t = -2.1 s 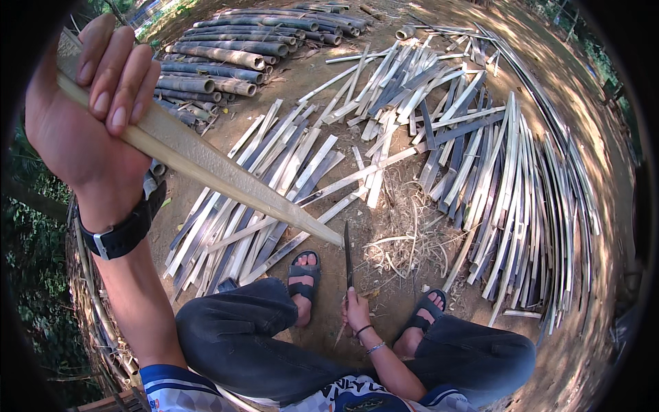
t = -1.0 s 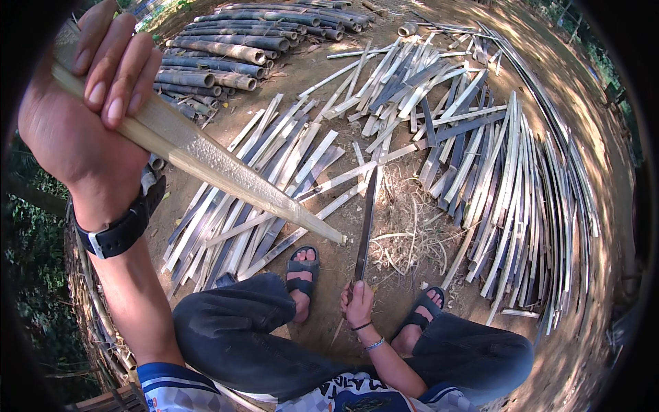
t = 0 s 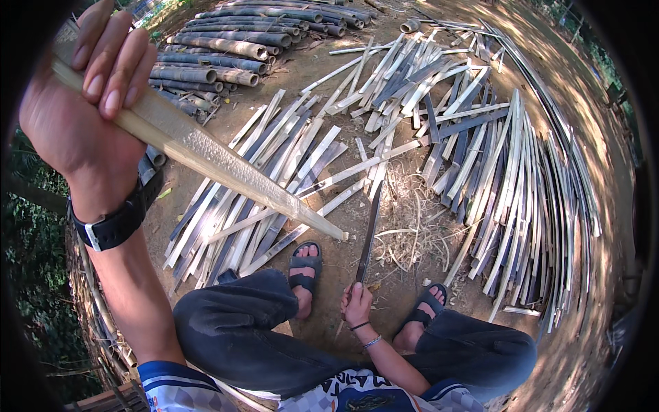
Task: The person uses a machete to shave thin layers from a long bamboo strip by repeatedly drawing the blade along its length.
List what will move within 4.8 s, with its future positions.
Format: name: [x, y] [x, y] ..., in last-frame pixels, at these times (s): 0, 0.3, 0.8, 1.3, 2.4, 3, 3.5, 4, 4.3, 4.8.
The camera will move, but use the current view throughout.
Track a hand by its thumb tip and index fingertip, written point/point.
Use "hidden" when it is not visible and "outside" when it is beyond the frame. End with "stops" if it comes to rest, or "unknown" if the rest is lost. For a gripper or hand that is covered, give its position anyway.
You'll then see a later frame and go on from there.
long pale bamboo strip: [211, 159] [202, 159] [197, 161] [198, 160] [318, 190] [292, 176] [203, 176] [204, 162] stops
dark-bladed machete: [367, 249] [353, 249] [358, 240] [358, 242] [436, 225] [414, 227] [345, 252] [346, 247] [350, 223] [369, 216]
right hand: [355, 283]/[346, 296] [351, 282]/[344, 298] [354, 280]/[344, 296] [355, 279]/[346, 295] [420, 246]/[401, 262] [398, 249]/[388, 265] [342, 281]/[344, 290] [343, 274]/[342, 284] [349, 268]/[344, 278] [360, 263]/[351, 272]

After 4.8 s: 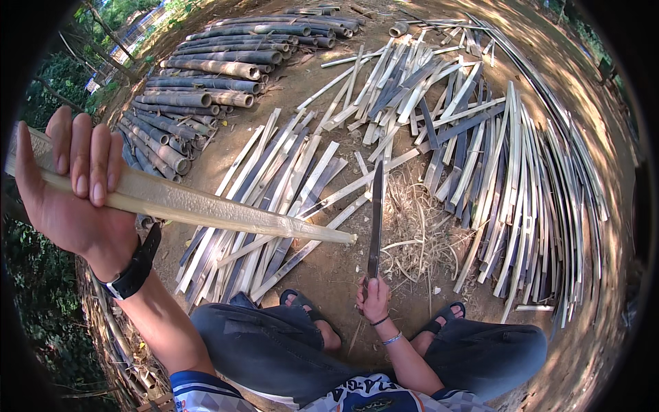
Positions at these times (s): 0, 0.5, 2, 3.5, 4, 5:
long pale bamboo strip: [201, 208] [193, 209] [181, 207] [182, 217] [197, 224] [209, 248]
dark-bladed machete: [376, 232] [373, 241] [359, 268] [365, 244] [370, 246] [340, 264]
right hand: [369, 279]/[361, 287] [367, 283]/[361, 293] [360, 288]/[357, 302] [365, 281]/[358, 295] [364, 279]/[363, 293] [346, 291]/[351, 300]

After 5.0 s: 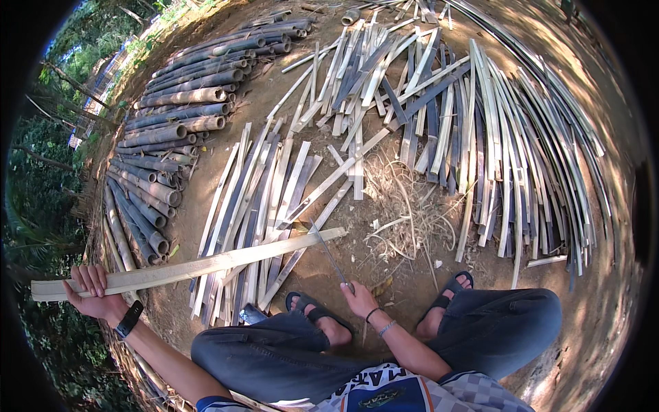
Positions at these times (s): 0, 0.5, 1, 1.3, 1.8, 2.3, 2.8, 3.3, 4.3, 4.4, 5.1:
long pale bamboo strip: [196, 268] [160, 224] [137, 217] [143, 216] [143, 218] [152, 230] [181, 233] [198, 235] [195, 238] [195, 238] [178, 243]
dark-bladed machete: [332, 259] [351, 251] [353, 254] [366, 226] [348, 253] [347, 255] [338, 259] [330, 254] [330, 250] [326, 251] [316, 252]
left hand: [63, 280]/[80, 288] [27, 174]/[51, 204] [24, 151]/[50, 191] [24, 158]/[48, 195] [21, 167]/[48, 199] [19, 189]/[47, 216] [24, 205]/[47, 226] [28, 196]/[48, 225] [32, 216]/[55, 239] [32, 216]/[54, 239] [27, 223]/[54, 246]
right hand: [343, 284]/[351, 291] [359, 272]/[358, 286] [362, 273]/[357, 287] [365, 262]/[356, 275] [360, 272]/[354, 287] [354, 277]/[349, 292] [338, 282]/[341, 292] [331, 280]/[333, 288] [334, 275]/[334, 283] [331, 275]/[333, 283] [320, 281]/[323, 289]

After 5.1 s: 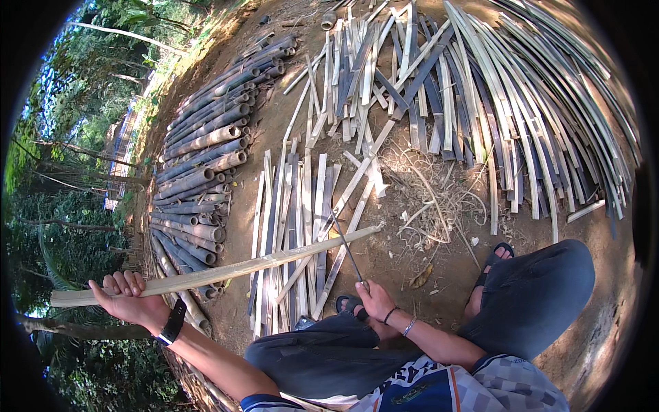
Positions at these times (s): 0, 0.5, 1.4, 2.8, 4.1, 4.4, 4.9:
long pale bamboo strip: [216, 274] [209, 292] [210, 291] [210, 296] [219, 286] stops
dark-bladed machete: [350, 256] [322, 264] [311, 263] [295, 272] [335, 262] [337, 260] [367, 253]
left hand: [88, 282]/[115, 294] [86, 307]/[117, 316] [85, 311]/[115, 318] [84, 323]/[114, 324] [85, 306]/[114, 313] [83, 304]/[114, 313] [83, 300]/[113, 309]
right hand: [358, 283]/[364, 289] [345, 302]/[352, 307] [340, 308]/[345, 307] [336, 324]/[344, 320] [354, 301]/[359, 302] [358, 298]/[363, 303] [373, 282]/[376, 295]

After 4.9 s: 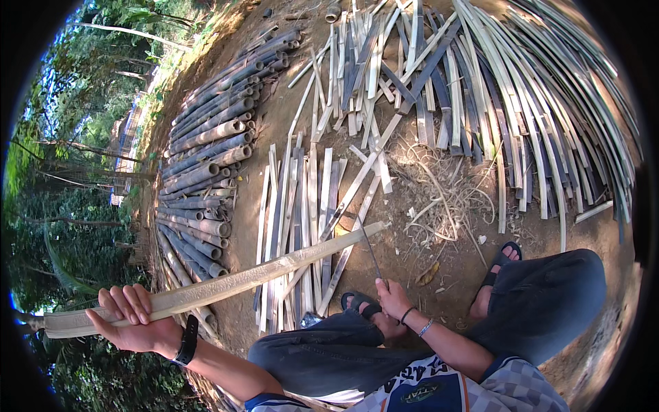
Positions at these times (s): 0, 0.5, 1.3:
dark-bladed machete: [371, 252] [350, 260] [326, 262]
left hand: [86, 309]/[115, 316] [87, 324]/[116, 328] [88, 320]/[117, 324]
right hand: [376, 281]/[380, 294] [360, 290]/[363, 308] [349, 306]/[355, 318]

